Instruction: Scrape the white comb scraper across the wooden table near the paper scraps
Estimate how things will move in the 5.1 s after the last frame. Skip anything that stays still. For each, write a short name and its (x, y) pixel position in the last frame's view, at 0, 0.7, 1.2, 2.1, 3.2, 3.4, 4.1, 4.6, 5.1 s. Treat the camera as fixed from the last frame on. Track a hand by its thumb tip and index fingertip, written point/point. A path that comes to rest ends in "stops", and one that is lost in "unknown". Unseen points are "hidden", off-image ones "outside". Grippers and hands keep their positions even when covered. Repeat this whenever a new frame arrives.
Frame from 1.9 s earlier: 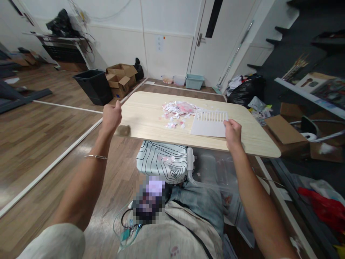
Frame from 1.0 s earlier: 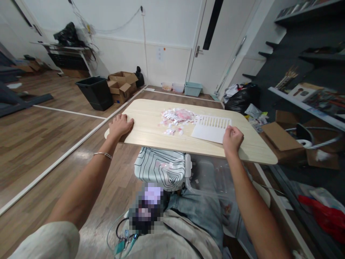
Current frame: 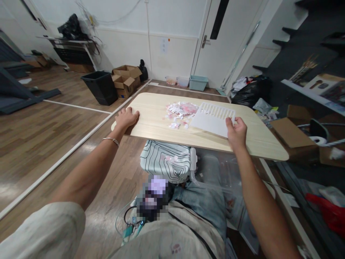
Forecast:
white comb scraper: (213, 119) (205, 126) (203, 128) (208, 126) (208, 127) (207, 127) (207, 129) (210, 126) (213, 128)
right hand: (226, 117)/(230, 121) (212, 125)/(215, 124) (211, 128)/(213, 125) (216, 125)/(217, 121) (215, 126)/(220, 122) (215, 126)/(220, 123) (215, 127)/(220, 121) (217, 125)/(222, 121) (221, 124)/(227, 123)

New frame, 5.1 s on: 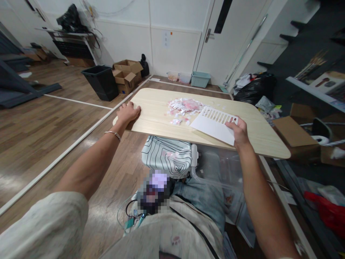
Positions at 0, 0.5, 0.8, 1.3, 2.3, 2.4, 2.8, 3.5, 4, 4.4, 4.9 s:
white comb scraper: (215, 125) (217, 124) (214, 126) (216, 125) (214, 127) (215, 126) (216, 126) (215, 129) (202, 130) (214, 126) (208, 129)
right hand: (223, 121)/(229, 121) (225, 123)/(231, 113) (224, 125)/(228, 116) (225, 124)/(230, 114) (223, 121)/(226, 115) (224, 122)/(226, 116) (225, 122)/(227, 115) (225, 124)/(225, 117) (211, 126)/(212, 118) (222, 122)/(224, 115) (217, 125)/(218, 118)

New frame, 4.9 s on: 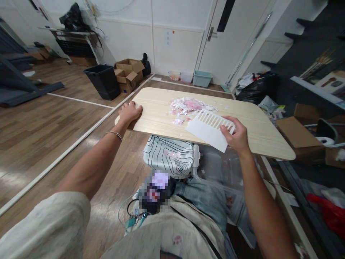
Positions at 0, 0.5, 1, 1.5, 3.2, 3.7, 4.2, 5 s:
white comb scraper: (210, 129) (203, 132) (204, 133) (205, 138) (208, 131) stops
right hand: (219, 126)/(221, 118) (212, 128)/(213, 120) (214, 128)/(213, 121) (212, 131)/(210, 124) (216, 127)/(216, 119) stops

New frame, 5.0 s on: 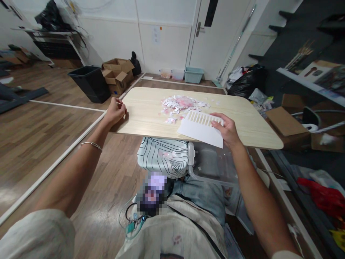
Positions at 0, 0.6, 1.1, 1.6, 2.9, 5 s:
right hand: (209, 122)/(209, 115) (216, 118)/(217, 113) (216, 119)/(217, 114) (212, 120)/(212, 115) (210, 124)/(209, 117) (216, 120)/(217, 118)

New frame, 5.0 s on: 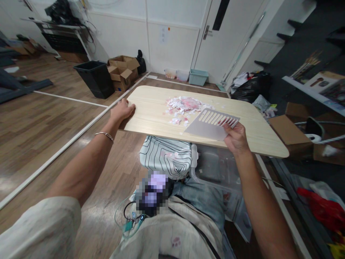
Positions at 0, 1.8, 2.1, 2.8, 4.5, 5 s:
white comb scraper: (212, 125) (208, 130) (210, 129) (234, 126) (235, 141) (226, 128)
right hand: (223, 124)/(223, 122) (214, 131)/(216, 128) (215, 131)/(218, 127) (235, 128)/(242, 124) (248, 132)/(241, 137) (232, 128)/(233, 127)

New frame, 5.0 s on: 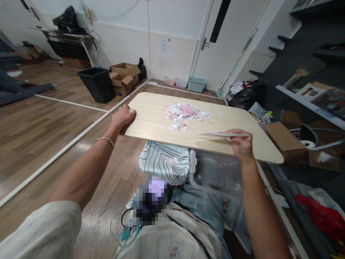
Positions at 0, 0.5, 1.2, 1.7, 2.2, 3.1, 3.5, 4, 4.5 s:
white comb scraper: (223, 135) (210, 131) stops
right hand: (229, 135)/(230, 134) (218, 132)/(219, 132) (218, 132)/(219, 132) (216, 133)/(219, 131) (215, 135)/(219, 132) (214, 132)/(220, 131) stops

